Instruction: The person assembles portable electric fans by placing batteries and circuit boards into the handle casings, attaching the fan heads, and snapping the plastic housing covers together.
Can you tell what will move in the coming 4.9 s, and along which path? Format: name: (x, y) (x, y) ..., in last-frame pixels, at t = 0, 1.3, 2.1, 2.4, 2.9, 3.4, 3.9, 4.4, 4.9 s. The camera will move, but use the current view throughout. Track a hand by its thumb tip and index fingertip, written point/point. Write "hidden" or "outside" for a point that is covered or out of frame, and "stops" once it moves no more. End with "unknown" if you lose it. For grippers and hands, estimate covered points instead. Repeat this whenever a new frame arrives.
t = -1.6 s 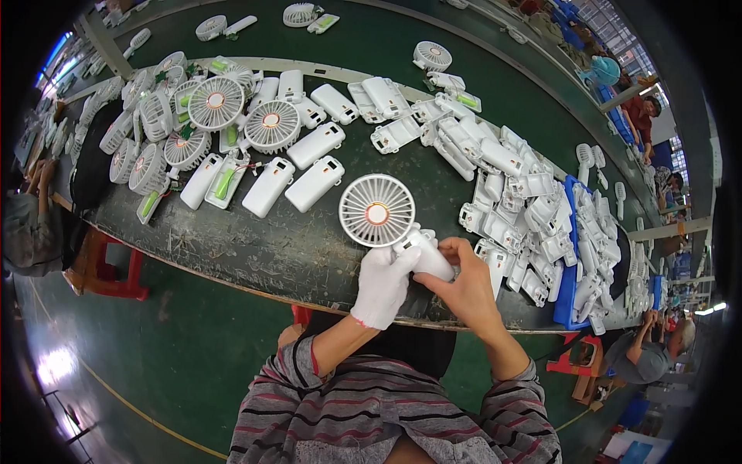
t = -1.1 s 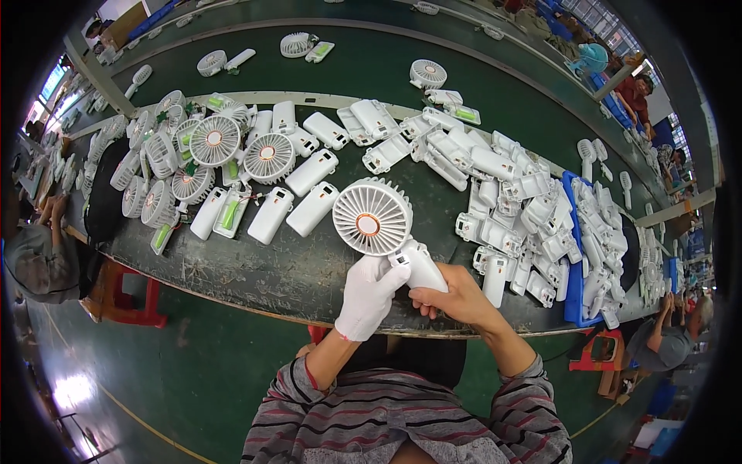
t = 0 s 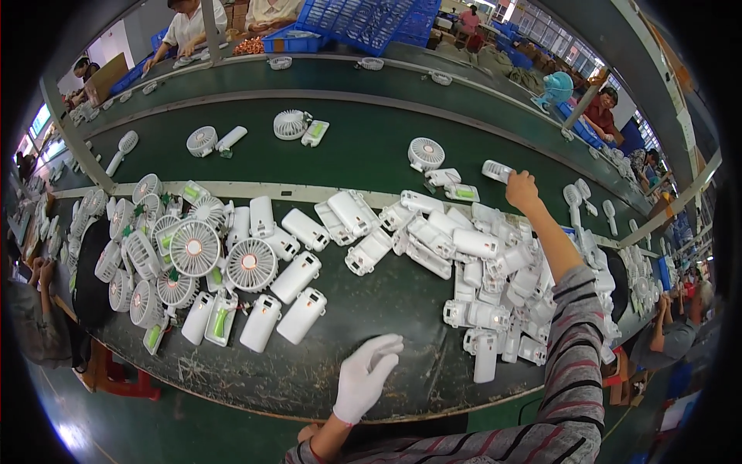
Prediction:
white handheld fan: (501, 173) hidden (537, 256) stops
white handheld fan with green battery: (431, 162) (439, 212) (495, 276) (490, 266) (463, 321) (447, 288) (429, 312) (412, 316) (393, 336)
left hand: (394, 358)/(394, 337) (401, 364)/(357, 293) (437, 399)/(452, 377) (426, 395)/(448, 367) (412, 349)/(411, 329) (409, 360)/(392, 329) (381, 355)/(377, 342) (407, 371)/(405, 348) (403, 368)/(419, 359)
right hand: (507, 187)/(513, 175) (494, 225)/(463, 189) (525, 287)/(516, 278) (523, 279)/(513, 257) (480, 364)/(476, 310) (472, 302)/(462, 279) (458, 321)/(446, 297) (436, 305)/(427, 286) (414, 321)/(414, 290)

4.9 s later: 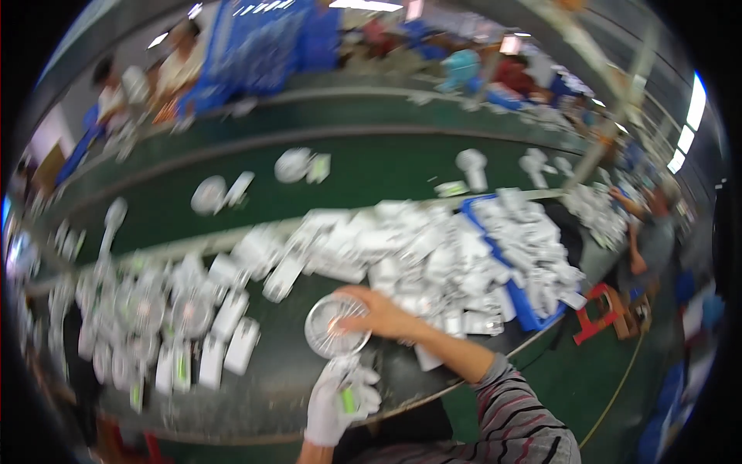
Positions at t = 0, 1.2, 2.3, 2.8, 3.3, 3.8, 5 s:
left hand: (339, 370)/(357, 360) (329, 349)/(344, 350) (336, 360)/(348, 351) (339, 360)/(355, 357) (340, 359)/(353, 353) (338, 361)/(356, 357) (332, 359)/(349, 350)
right hand: (338, 325)/(337, 298) (367, 358)/(341, 344) (355, 369)/(346, 343) (358, 362)/(354, 331) (370, 370)/(362, 359) (367, 365)/(363, 360) (372, 365)/(358, 364)

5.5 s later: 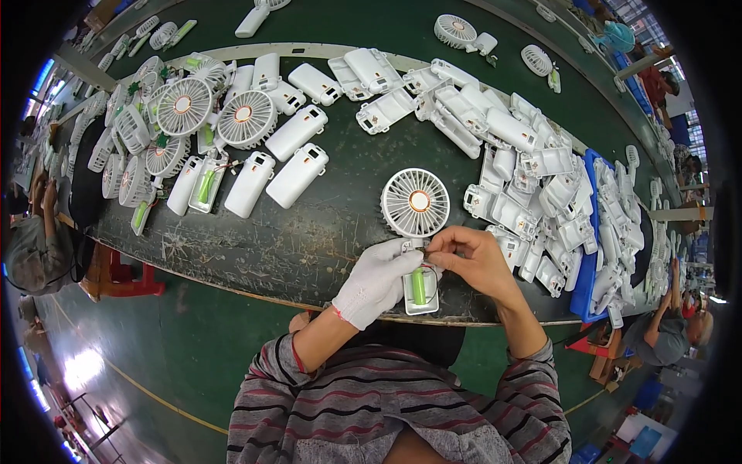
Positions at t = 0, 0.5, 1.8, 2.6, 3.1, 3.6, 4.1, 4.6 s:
white handheld fan with green battery: (417, 226) (409, 230) (411, 217) (387, 206) (389, 205) (395, 198) (403, 201) (408, 201)
white plastic handle cover: (482, 204) (482, 204) (482, 204) (486, 186) (456, 221) (450, 226) (432, 229) (437, 231)
left hand: (419, 254)/(431, 248) (418, 251)/(429, 245) (417, 242)/(425, 240) (394, 228)/(409, 223) (407, 236)/(414, 225) (395, 207)/(418, 204) (424, 217)/(431, 210) (434, 223)/(437, 213)
right hand: (433, 258)/(432, 251) (425, 255)/(432, 255) (432, 254)/(443, 249) (485, 196)/(487, 183) (454, 228)/(461, 195) (453, 245)/(464, 205) (436, 256)/(440, 221) (448, 256)/(447, 221)

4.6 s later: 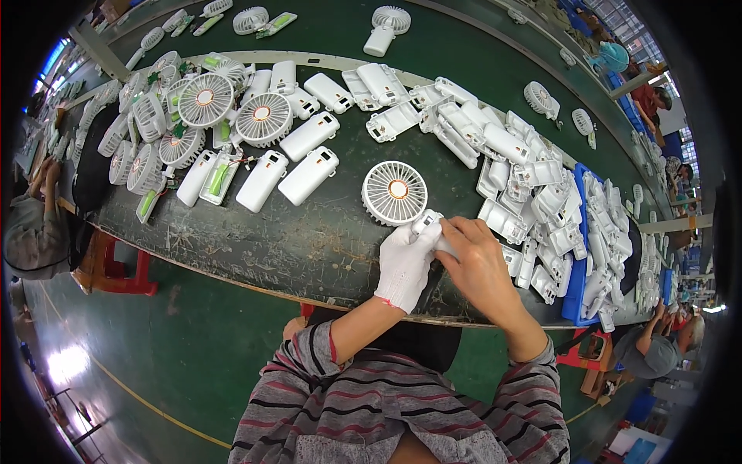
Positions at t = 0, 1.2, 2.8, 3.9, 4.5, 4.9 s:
white handheld fan with green battery: (406, 211) (395, 206) (489, 65) stops
white handheld fan with green battery: (259, 22) (259, 22) (273, 6) (271, 264) (504, 231) (508, 218)
white plastic handle cover: (437, 233) (435, 237) hidden hidden (540, 107) (540, 107)
left hand: (434, 226)/(437, 217) (417, 237)/(416, 206) (401, 214)/(416, 207) (392, 210)/(445, 211) (448, 286)/(454, 272) (395, 235)/(408, 234)
right hand: (446, 257)/(446, 223) (420, 262)/(420, 253) (302, 23)/outside (490, 97)/(443, 82) (525, 188)/(509, 162) (525, 212)/(521, 178)

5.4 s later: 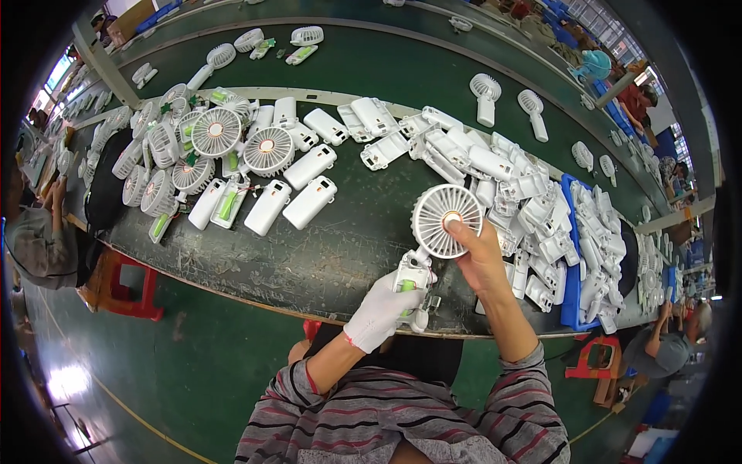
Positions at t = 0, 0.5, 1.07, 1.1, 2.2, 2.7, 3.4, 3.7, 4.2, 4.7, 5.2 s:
white handheld fan with green battery: (438, 239) (430, 247) (397, 245) (399, 246) (409, 252) (410, 252) (411, 254) (411, 253) (411, 255) (405, 250) (406, 251)
left hand: (423, 294)/(429, 279) (422, 285)/(437, 274) (396, 255)/(415, 264) (398, 256)/(417, 264) (403, 264)/(418, 264) (406, 261)/(421, 267) (407, 265)/(417, 267) (412, 268)/(423, 268) (416, 282)/(424, 275) (414, 272)/(420, 266) (414, 272)/(420, 266)
right hand: (452, 224)/(447, 207) (439, 230)/(432, 214) (429, 277)/(430, 246) (427, 276)/(428, 245) (426, 285)/(428, 279) (428, 275)/(425, 267) (435, 281)/(424, 275) (432, 282)/(424, 275) (423, 281)/(426, 279) (423, 286)/(425, 283) (429, 280)/(437, 277)

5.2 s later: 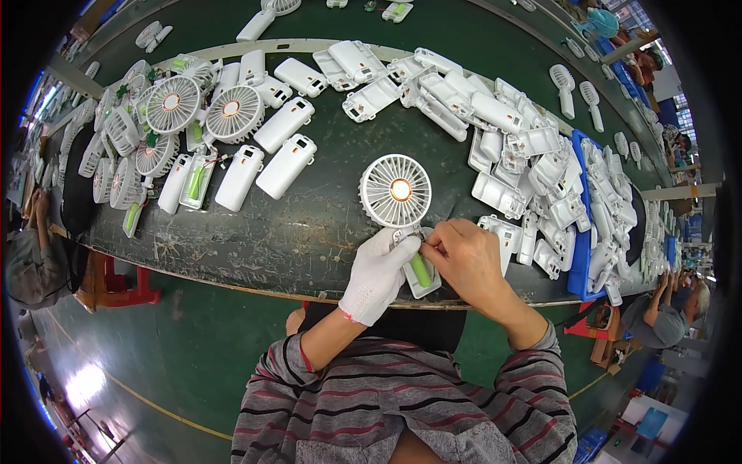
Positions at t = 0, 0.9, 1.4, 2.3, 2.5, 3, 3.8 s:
white handheld fan with green battery: (402, 213) (360, 191) (364, 191) (369, 198) (374, 199) (388, 195) (397, 197)
white plastic handle cover: hidden (527, 155) (525, 142) (446, 195) (446, 207) (434, 224) (432, 229)
left hand: (412, 239)/(419, 230) (374, 204)/(382, 193) (380, 209)/(390, 194) (387, 210)/(398, 204) (393, 214)/(402, 208) (390, 196)/(416, 193) (426, 218)/(423, 196)
right hand: (429, 247)/(439, 243) (527, 174)/(532, 151) (520, 150)/(522, 132) (456, 225)/(457, 178) (456, 238)/(458, 190) (447, 251)/(449, 209) (440, 258)/(447, 219)

